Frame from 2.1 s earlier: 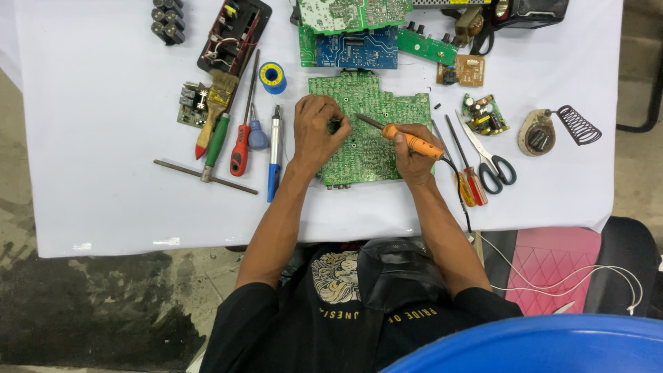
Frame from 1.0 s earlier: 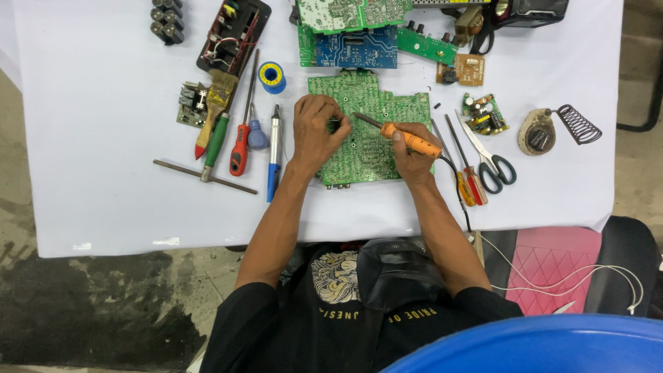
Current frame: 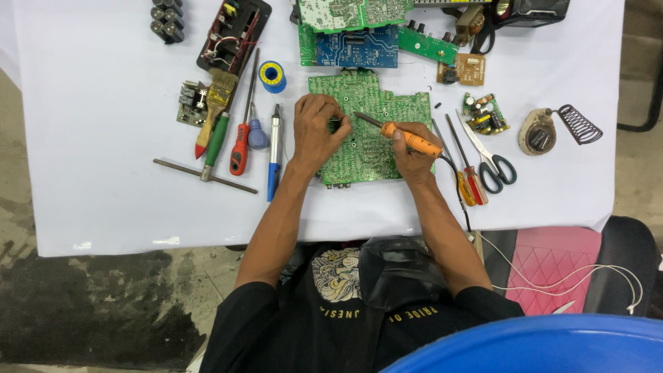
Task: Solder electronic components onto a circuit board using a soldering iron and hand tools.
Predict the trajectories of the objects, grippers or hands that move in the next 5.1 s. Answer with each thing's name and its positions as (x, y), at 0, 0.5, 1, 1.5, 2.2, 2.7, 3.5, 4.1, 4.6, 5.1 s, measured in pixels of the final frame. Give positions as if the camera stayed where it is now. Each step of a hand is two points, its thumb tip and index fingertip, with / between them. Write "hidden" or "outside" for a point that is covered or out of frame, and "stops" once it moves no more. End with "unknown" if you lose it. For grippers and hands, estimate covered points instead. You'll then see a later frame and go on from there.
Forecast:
orange soldering iron: (399, 133) (399, 133) (397, 134) (399, 134) (397, 134) (397, 133) (419, 107) (381, 114) (381, 110) (382, 106)
thin solder wire: (347, 117) (347, 117) (347, 117) (347, 117) (346, 117) (347, 118) (354, 116) (361, 120) (360, 119) (357, 115)
left hand: (345, 116)/(341, 121) (345, 116)/(340, 120) (344, 117)/(339, 121) (343, 116)/(338, 121) (343, 116)/(338, 121) (343, 116)/(338, 121) (354, 117)/(352, 117) stops
right hand: (398, 129)/(396, 126) (397, 129)/(396, 126) (396, 130)/(394, 126) (397, 130)/(394, 126) (394, 131)/(393, 126) (394, 130)/(394, 125) (405, 116)/(410, 100) (363, 122)/(363, 117) (366, 121)/(365, 117) (367, 116)/(366, 110)

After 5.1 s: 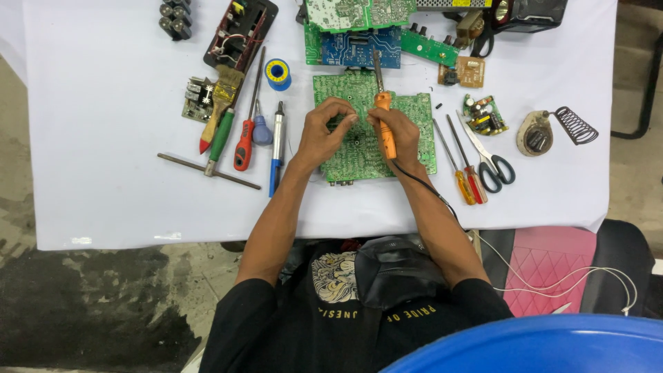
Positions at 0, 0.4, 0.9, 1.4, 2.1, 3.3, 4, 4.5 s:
orange soldering iron: (383, 107) (402, 103) (408, 132) (403, 138) (405, 142) (402, 142) stops
thin solder wire: (359, 115) (348, 112) (344, 116) (347, 117) (347, 121) stops
left hand: (355, 114)/(356, 118) (346, 111)/(345, 116) (343, 114)/(337, 116) (347, 117)/(341, 118) (346, 120)/(341, 121) stops
right hand: (368, 116)/(368, 110) (385, 118)/(391, 103) (410, 139)/(406, 124) (402, 143)/(398, 132) (406, 144)/(401, 136) (402, 144)/(397, 137) stops

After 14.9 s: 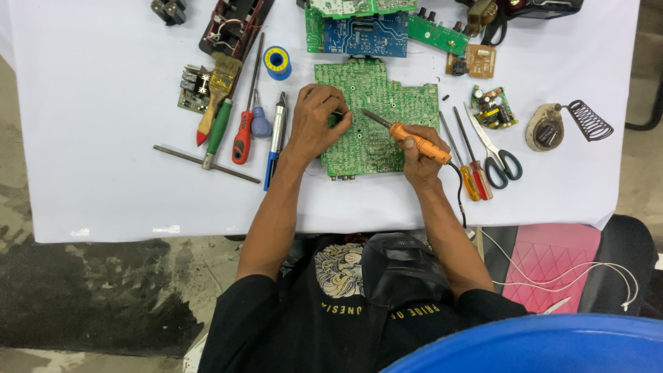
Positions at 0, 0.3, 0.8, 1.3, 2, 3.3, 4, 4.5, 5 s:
orange soldering iron: (407, 136) (406, 136) (405, 136) (406, 135) (407, 136) (406, 136) (405, 136) (406, 136) (422, 97)
right hand: (409, 136)/(404, 128) (407, 137)/(403, 129) (407, 136)/(402, 128) (406, 136)/(401, 128) (406, 137)/(402, 128) (407, 135)/(403, 127) (404, 137)/(400, 129) (407, 138)/(402, 129) (400, 112)/(400, 104)

